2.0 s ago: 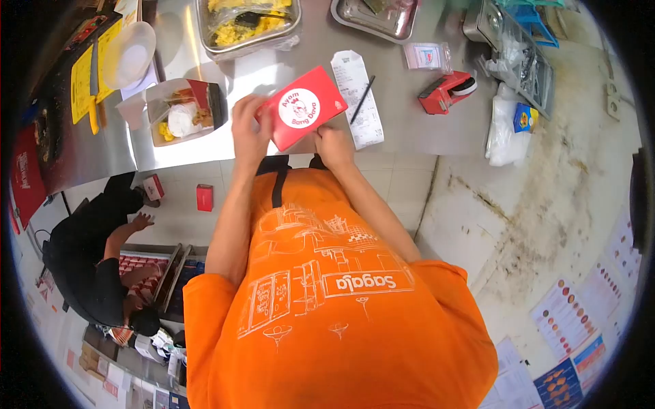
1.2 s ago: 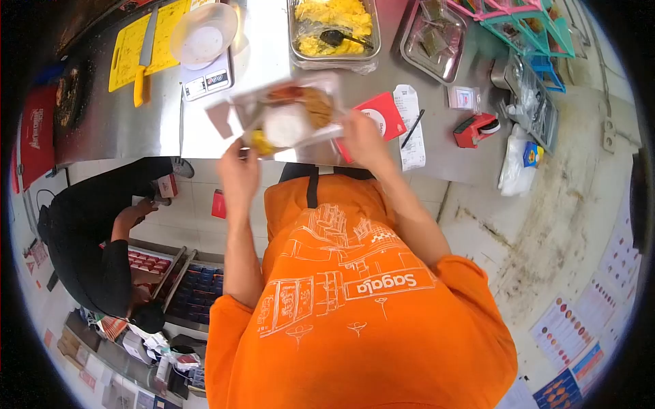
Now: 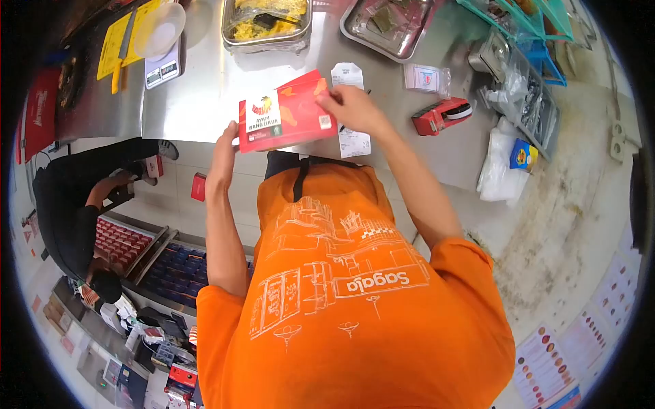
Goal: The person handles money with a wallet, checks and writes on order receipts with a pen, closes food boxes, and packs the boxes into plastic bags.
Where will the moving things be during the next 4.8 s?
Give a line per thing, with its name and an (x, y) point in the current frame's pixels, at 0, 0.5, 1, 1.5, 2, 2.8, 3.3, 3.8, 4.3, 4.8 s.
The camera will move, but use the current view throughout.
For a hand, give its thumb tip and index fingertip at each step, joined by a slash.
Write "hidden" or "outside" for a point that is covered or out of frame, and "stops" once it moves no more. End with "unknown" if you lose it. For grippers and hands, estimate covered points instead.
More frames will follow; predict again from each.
red food box with rooster logo: (287, 116) (288, 112) (289, 112) (289, 114) (298, 107) (290, 106) stops
white order receipt: (351, 107) (351, 107) (351, 107) (351, 107) (351, 107) (351, 107) (351, 107) (349, 122) (386, 74) (350, 110)
left hand: (244, 130)/(247, 124) (288, 147)/(275, 96) (282, 144)/(279, 106) (304, 141)/(288, 97) (317, 129)/(320, 98) (312, 123)/(314, 91) (342, 114)/(339, 100) (350, 77)/(344, 67) (395, 68)/(376, 65) (348, 101)/(347, 101)
right hand: (321, 110)/(329, 98) (302, 144)/(285, 100) (310, 126)/(297, 111) (312, 140)/(294, 118) (447, 128)/(446, 130) (310, 120)/(317, 127) (398, 115)/(402, 113) (430, 139)/(426, 139) (408, 72)/(441, 58) (357, 70)/(375, 38)

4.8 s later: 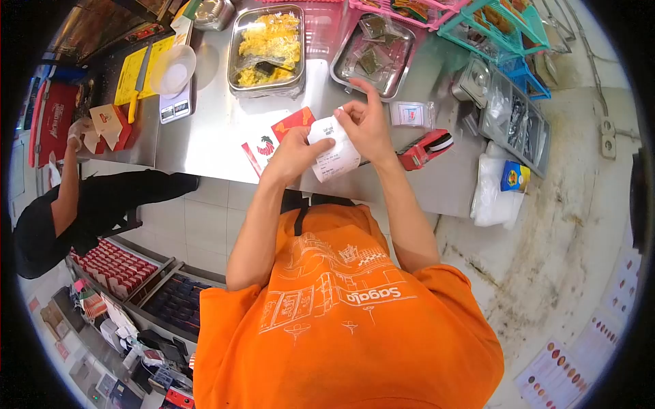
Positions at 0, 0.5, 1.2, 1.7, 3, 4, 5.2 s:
red food box with round logo: (293, 120) (293, 120) (293, 120) (293, 120) (293, 120) (293, 120) (276, 136)
red food box with rooster logo: (278, 143) (278, 143) (278, 143) (278, 143) (278, 143) (278, 143) (273, 174)
white order receipt: (334, 148) (319, 153) (320, 170) (318, 169) (317, 167) (319, 169) (293, 172)
black pen: (357, 145) (357, 145) (369, 155) (380, 154) (344, 192) (362, 153) hidden
left hand: (330, 141)/(331, 141) (325, 178)/(319, 170) (333, 211)/(333, 198) (322, 188)/(324, 183) (330, 205)/(332, 197) (331, 207)/(332, 199) (239, 162)/(259, 149)
right hand: (337, 113)/(351, 84) (303, 127)/(306, 124) (366, 144)/(374, 157) (375, 155)/(379, 152) (341, 193)/(338, 188) (361, 150)/(374, 143) (309, 185)/(264, 151)

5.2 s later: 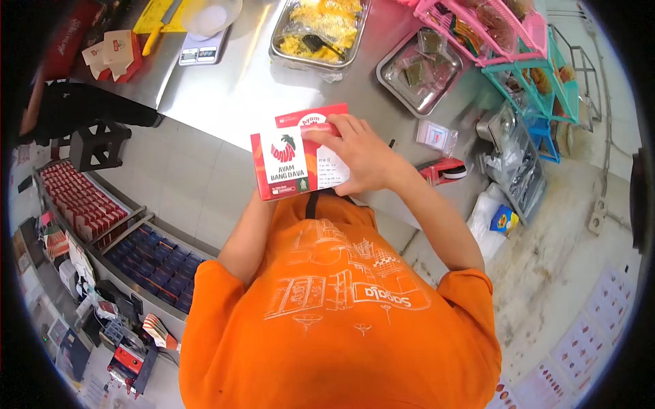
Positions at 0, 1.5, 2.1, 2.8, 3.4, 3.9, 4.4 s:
red food box with round logo: (312, 119) (352, 115) stops
red food box with rooster logo: (300, 158) (341, 111) stops
white order receipt: (332, 167) (361, 126) stops
clear plastic carrier bag: hidden (479, 228) (500, 232) (462, 235) (428, 246) (399, 285) (391, 277)
clear plastic carrier bag: hidden hidden hidden (489, 217) (496, 205) stops
left hand: (265, 135)/(289, 126) (370, 131)/(368, 120) (488, 246)/(488, 244) (462, 222)/(456, 214) (425, 235)/(419, 217) (402, 293)/(397, 285) (403, 288)/(398, 286)
right hand: (339, 184)/(307, 135) (482, 230)/(484, 230) (496, 250)/(496, 249) (514, 232)/(505, 235) (460, 236)/(456, 230) (399, 285)/(400, 288) (404, 279)/(410, 288)

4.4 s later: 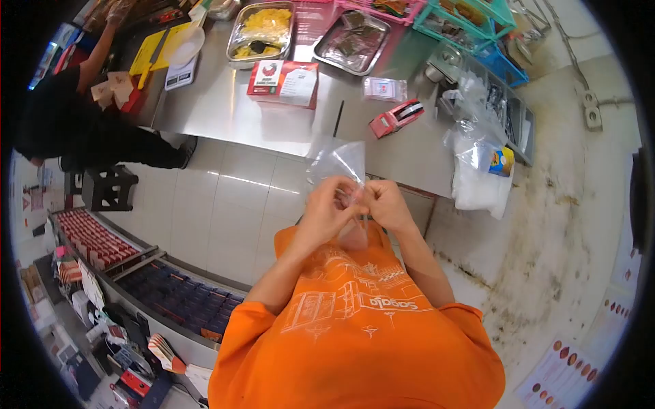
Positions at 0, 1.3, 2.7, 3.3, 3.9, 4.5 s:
clear plastic carrier bag: (340, 184) (330, 170) (398, 215) (411, 177) (423, 166) (429, 164)
crumpled clear plastic gloves: (469, 94) (469, 94) (469, 94) (469, 94) (478, 82) (489, 85)
left hand: (359, 195)/(351, 193) (250, 175)/(240, 173) (328, 199)/(333, 200) (429, 142)/(432, 147) (444, 129)/(432, 106) (477, 103)/(474, 97)
right hand: (356, 184)/(375, 203) (385, 160)/(395, 150) (515, 217)/(495, 219) (425, 178)/(428, 169) (505, 73)/(504, 72) (532, 86)/(525, 86)

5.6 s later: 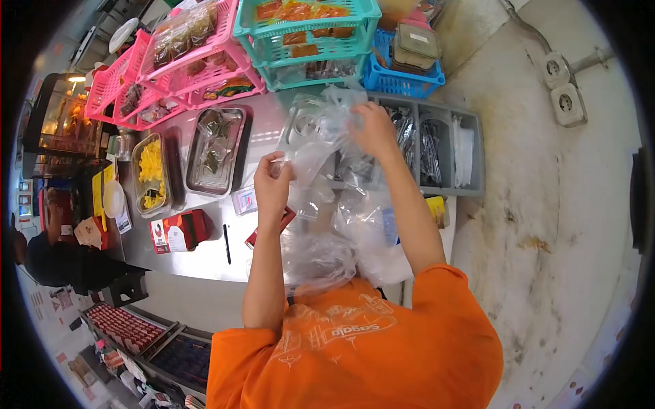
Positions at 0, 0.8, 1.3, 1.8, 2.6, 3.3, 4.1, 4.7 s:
red food box with round logo: (198, 225) (198, 225) (198, 225) (198, 225) hidden hidden (288, 252) (290, 255)
red food box with rooster logo: (172, 233) (172, 233) (172, 233) (172, 233) (165, 238) (159, 242) (261, 279) (263, 283)
white order receipt: (177, 238) (177, 238) (177, 238) (177, 238) (182, 236) (186, 234) (311, 275) (320, 272)
clear plastic carrier bag: (315, 261) (315, 261) (315, 261) (315, 261) (296, 258) (269, 263) (269, 263) (286, 271)
crumpled clear plastic gloves: (322, 133) (419, 129) (400, 133) (443, 189) hidden hidden hidden hidden
left hand: (288, 167)/(284, 158) (364, 166)/(362, 162) (366, 137)/(364, 133) (333, 188)/(336, 184) (272, 288)/(264, 276) (148, 238)/(158, 236) (262, 285)/(258, 276) (250, 280)/(244, 281)
right hand: (351, 115)/(361, 110) (440, 143)/(432, 141) (442, 150)/(435, 149) (413, 228)/(418, 208) (309, 258)/(312, 254) (169, 244)/(186, 237) (298, 278)/(304, 270) (319, 256)/(324, 256)

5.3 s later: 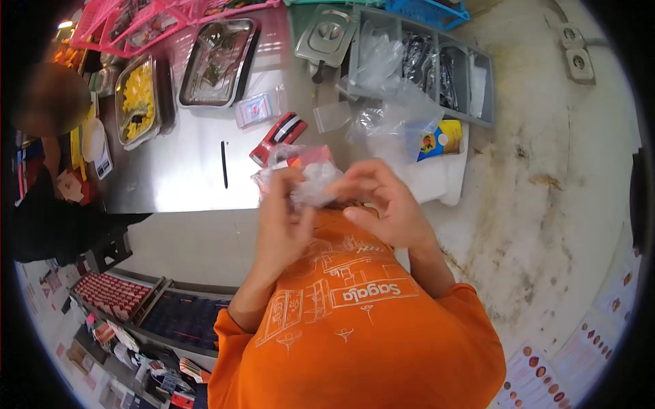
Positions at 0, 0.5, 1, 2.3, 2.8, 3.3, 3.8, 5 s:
red food box with rooster logo: (297, 172) (315, 175) (313, 178) (312, 178) (313, 177) (313, 177) (313, 177) (311, 186)
clear plastic carrier bag: (307, 182) (316, 171) (325, 187) (327, 174) (314, 178) (328, 159) (318, 150) (303, 180)
left hand: (313, 202)/(305, 177) (313, 197)/(288, 158) (340, 186)/(338, 171) (337, 167)/(344, 156) (342, 184)/(338, 169) (331, 171)/(342, 165) (330, 149)/(333, 156) (303, 159)/(304, 161)
right hand: (343, 204)/(347, 166) (304, 164)/(305, 155) (375, 44)/(372, 44) (376, 45)/(376, 39) (314, 164)/(315, 157) (354, 145)/(353, 147) (337, 155)/(338, 150) (316, 192)/(314, 177)

